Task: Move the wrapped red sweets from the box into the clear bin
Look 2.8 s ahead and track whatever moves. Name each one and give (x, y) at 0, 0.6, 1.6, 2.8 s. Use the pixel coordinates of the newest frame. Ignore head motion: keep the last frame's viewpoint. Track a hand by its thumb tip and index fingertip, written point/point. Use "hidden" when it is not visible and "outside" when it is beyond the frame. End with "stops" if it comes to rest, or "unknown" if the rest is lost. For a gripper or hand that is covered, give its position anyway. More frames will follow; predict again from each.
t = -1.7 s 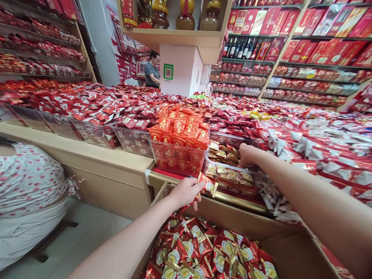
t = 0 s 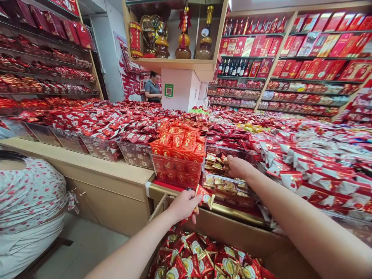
red and gold wrapped sweet: (205, 198) (205, 197) (205, 198) (225, 212)
left hand: (203, 196)/(200, 206) (203, 196)/(199, 206) (204, 197)/(200, 207) (219, 207)/(219, 216)
right hand: (231, 170)/(229, 163) (223, 170)/(218, 165) (232, 164)/(228, 161) (233, 219)/(236, 214)

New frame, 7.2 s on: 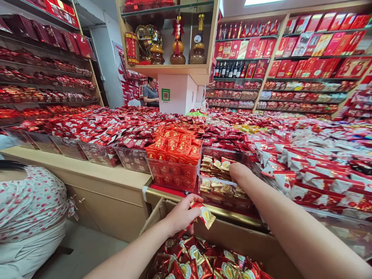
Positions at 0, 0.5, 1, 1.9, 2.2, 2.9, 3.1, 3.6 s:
red and gold wrapped sweet: (204, 215) (204, 215) (204, 214) (204, 215) (205, 210) (207, 210) stops
left hand: (201, 211)/(204, 203) (200, 211)/(203, 202) (201, 211)/(204, 202) (202, 212)/(204, 202) (205, 209)/(202, 194) (207, 201)/(206, 205) (213, 209)/(210, 203) (208, 203)/(210, 201)

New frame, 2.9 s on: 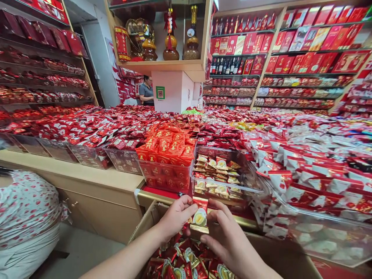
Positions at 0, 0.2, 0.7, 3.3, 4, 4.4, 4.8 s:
left hand: (199, 206)/(199, 209) (205, 214)/(203, 208) (200, 208)/(203, 205) (195, 209)/(195, 212) stops
right hand: (207, 236)/(205, 224) (210, 232)/(207, 229) (211, 232)/(206, 227) (228, 178)/(227, 174) (231, 178)/(229, 175) (232, 181)/(229, 173) (231, 177)/(229, 171)

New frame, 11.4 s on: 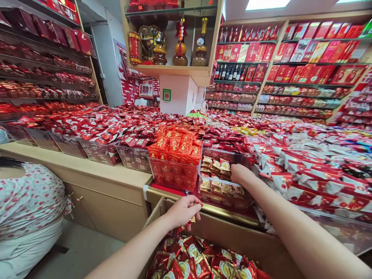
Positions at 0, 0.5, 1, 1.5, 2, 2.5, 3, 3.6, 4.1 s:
red and gold wrapped sweet: (191, 219) (191, 220) (191, 219) (192, 219) (189, 218) (210, 223) (213, 221) (217, 206) (218, 214)
left hand: (204, 205)/(202, 207) (203, 205)/(202, 208) (204, 205)/(202, 208) (204, 205)/(202, 208) (199, 195)/(199, 201) (213, 206)/(211, 207) (216, 212)/(214, 206) (212, 206)/(205, 208) (218, 213)/(215, 220)
right hand: (233, 175)/(231, 171) (233, 174)/(231, 173) (232, 174)/(232, 169) (232, 174)/(234, 168) (218, 174)/(217, 173) (213, 224)/(216, 228) (216, 218)/(221, 227) (226, 208)/(231, 208) (221, 223)/(215, 213)

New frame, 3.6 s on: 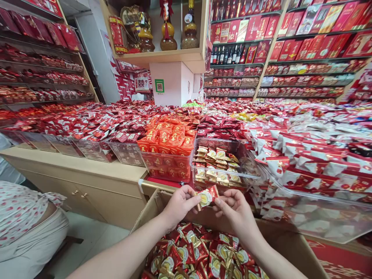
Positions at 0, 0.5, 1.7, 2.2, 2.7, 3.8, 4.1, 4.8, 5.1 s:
red and gold wrapped sweet: (208, 197) (208, 204) hidden hidden hidden hidden hidden hidden hidden
red and gold wrapped sweet: hidden hidden hidden hidden hidden (202, 222) (199, 212) (203, 227) (203, 229)
left hand: (202, 197)/(196, 199) (207, 204)/(205, 211) (200, 204)/(201, 210) (196, 278)/(202, 251) (199, 259)/(203, 251) (213, 214)/(216, 208) (214, 215)/(212, 204) (209, 206)/(213, 222) (209, 207)/(214, 220)
right hand: (216, 199)/(223, 198) (211, 213)/(206, 203) (224, 173)/(223, 173) (209, 268)/(208, 268) (219, 271)/(221, 275) (225, 199)/(220, 193) (221, 203)/(222, 195) (218, 206)/(221, 198) (221, 204)/(227, 202)

